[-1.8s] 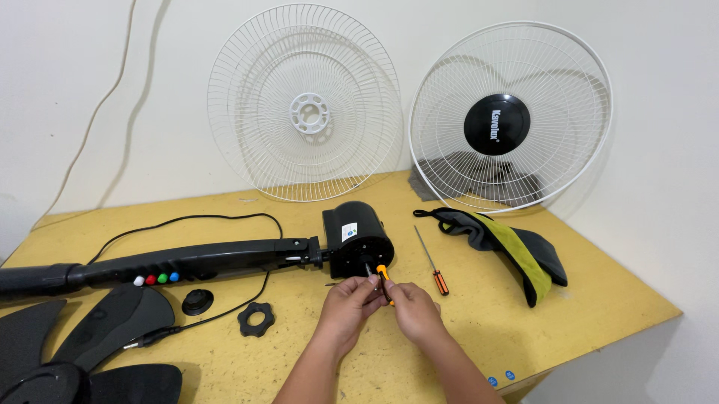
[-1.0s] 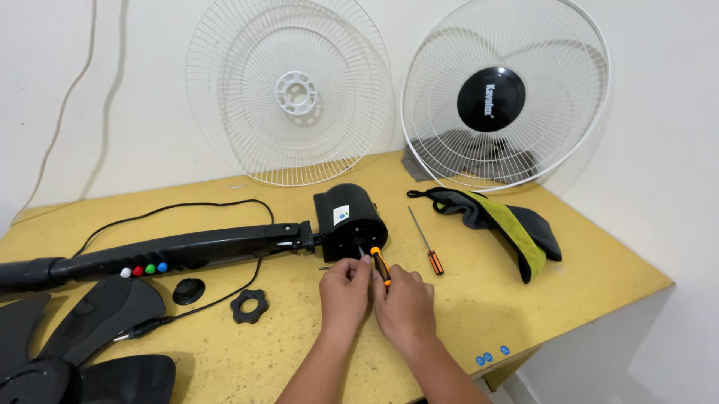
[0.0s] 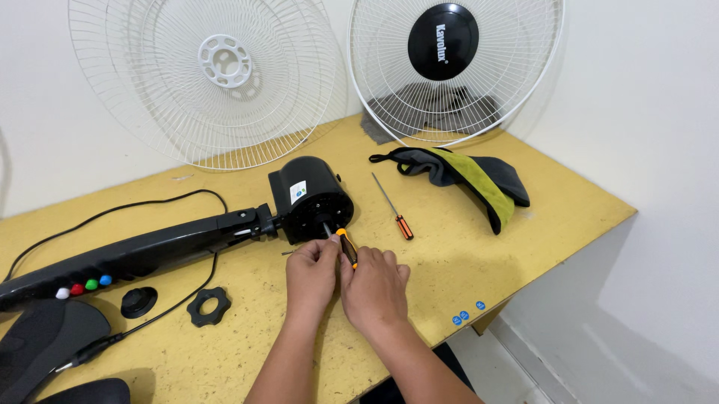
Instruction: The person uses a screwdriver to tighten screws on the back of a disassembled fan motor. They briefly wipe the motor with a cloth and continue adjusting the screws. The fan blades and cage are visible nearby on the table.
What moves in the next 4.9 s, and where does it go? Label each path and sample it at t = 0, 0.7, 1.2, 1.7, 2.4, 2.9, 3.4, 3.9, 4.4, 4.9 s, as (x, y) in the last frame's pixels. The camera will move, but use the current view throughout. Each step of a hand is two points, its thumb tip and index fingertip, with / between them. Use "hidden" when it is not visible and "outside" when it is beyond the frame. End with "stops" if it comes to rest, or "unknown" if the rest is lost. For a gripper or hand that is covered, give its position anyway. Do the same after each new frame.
orange and black screwdriver: (347, 245) (346, 242) (346, 244) (350, 236) (347, 231) (344, 226) (336, 222) stops
yellow and grey cloth: (471, 176) (471, 176) (471, 176) (471, 176) (471, 176) (471, 176) (471, 176) (455, 168) (251, 156) (270, 149)
left hand: (333, 237)/(341, 255) (338, 234)/(341, 259) (344, 236)/(324, 266) (348, 172)/(329, 162) (341, 175)/(332, 165) (334, 163)/(330, 162) (312, 149)/(310, 149) (277, 160)/(267, 144) (224, 158)/(232, 153) (266, 162)/(254, 135)
right hand: (342, 258)/(356, 268) (342, 257)/(355, 267) (340, 262)/(354, 263) (345, 250)/(358, 262) (342, 251)/(357, 256) (344, 241)/(360, 255) (341, 237)/(357, 255) (450, 181)/(464, 177) (256, 183)/(262, 176) (286, 159)/(280, 159)

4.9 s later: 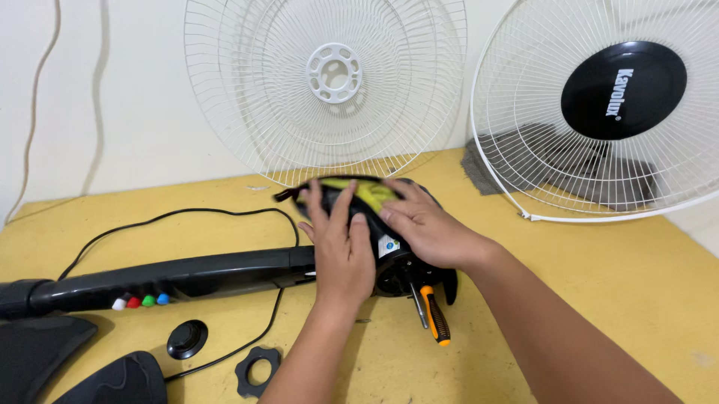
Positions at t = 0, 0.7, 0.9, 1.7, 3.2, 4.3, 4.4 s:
long thin screwdriver with red handle: (498, 290) (498, 290) (498, 290) (489, 341) (447, 311) (440, 287) (441, 288)
yellow and grey cloth: (371, 202) (395, 200) (460, 155) (548, 224) stops
left hand: (359, 214)/(352, 178) (388, 215)/(368, 184) (396, 226)/(383, 195) (394, 227)/(382, 196) (393, 231)/(379, 199) stops
right hand: (382, 212)/(371, 204) (413, 205)/(411, 203) (497, 147)/(490, 124) (499, 365)/(494, 351) (443, 337)/(452, 315) (442, 293)/(451, 314) (442, 295)/(452, 315)

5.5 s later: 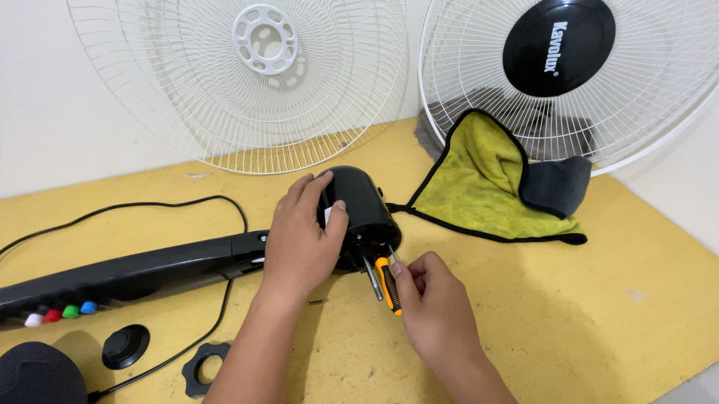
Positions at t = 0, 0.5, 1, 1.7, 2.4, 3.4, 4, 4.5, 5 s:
long thin screwdriver with red handle: (394, 257) (394, 256) (396, 267) (401, 269) (429, 323) (416, 284) (406, 256) (405, 258) (412, 255)
left hand: (340, 205)/(327, 175) (344, 193)/(326, 170) (382, 194)/(368, 188) (381, 189)/(370, 189) (385, 188)/(372, 189) (384, 189)/(374, 187) (388, 193)/(378, 187) (377, 183)/(376, 187) (380, 179)/(379, 175)
right hand: (395, 267)/(406, 286) (396, 265)/(398, 277) (387, 279)/(396, 269) (400, 279)/(401, 281) (446, 354)/(440, 347) (414, 303)/(421, 286) (399, 259)/(404, 266) (404, 264)/(408, 274) (414, 260)/(413, 267)

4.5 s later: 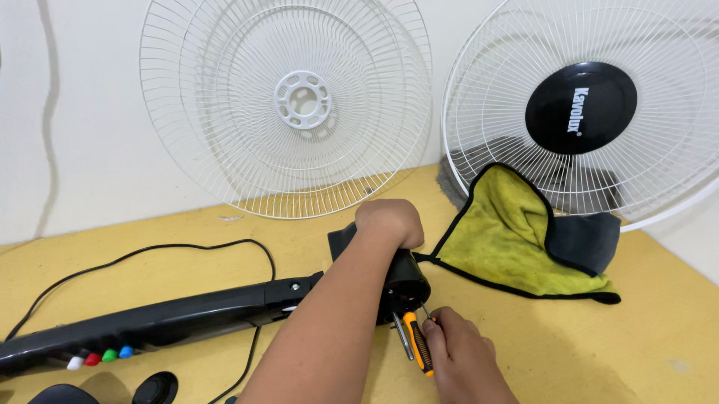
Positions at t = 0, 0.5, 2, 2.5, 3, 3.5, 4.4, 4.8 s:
long thin screwdriver with red handle: (428, 314) (436, 308) (445, 325) (442, 322) (527, 373) (470, 309) stops
left hand: (401, 237)/(399, 240) (404, 233)/(403, 228) (401, 321)/(391, 296) (373, 319)/(367, 309) (394, 347)/(392, 355) (408, 346)/(409, 343) (426, 332)/(422, 353) (423, 332)/(428, 355)
right hand: (429, 321)/(432, 332) (438, 316)/(435, 322) (445, 344)/(456, 335) (451, 350)/(454, 329) outside/(557, 390) (486, 340)/(492, 328) (424, 367)/(434, 378) (424, 374)/(438, 375)

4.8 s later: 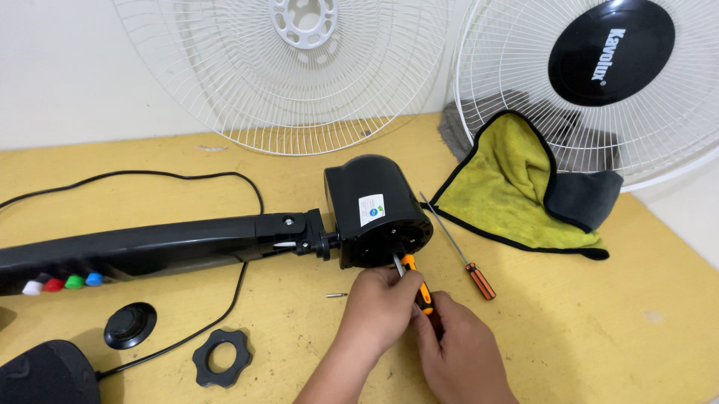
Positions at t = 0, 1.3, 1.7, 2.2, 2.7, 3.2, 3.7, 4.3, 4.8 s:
orange and black screwdriver: (417, 282) (415, 286) (415, 292) (412, 293) (409, 289) (407, 288) (405, 291) (399, 284) (402, 281)
left hand: (418, 274)/(420, 296) (408, 271)/(405, 309) (405, 269)/(413, 302) (403, 281)/(407, 298) (401, 277)/(405, 300) (400, 278)/(404, 308) (402, 285)/(406, 310) (377, 287)/(384, 286) (391, 290)/(402, 294)
right hand: (416, 313)/(428, 314) (415, 302)/(431, 317) (411, 314)/(425, 324) (411, 308)/(424, 318) (408, 306)/(423, 317) (408, 303)/(422, 314) (403, 309)/(421, 304) (400, 309)/(419, 310) (407, 301)/(419, 305)

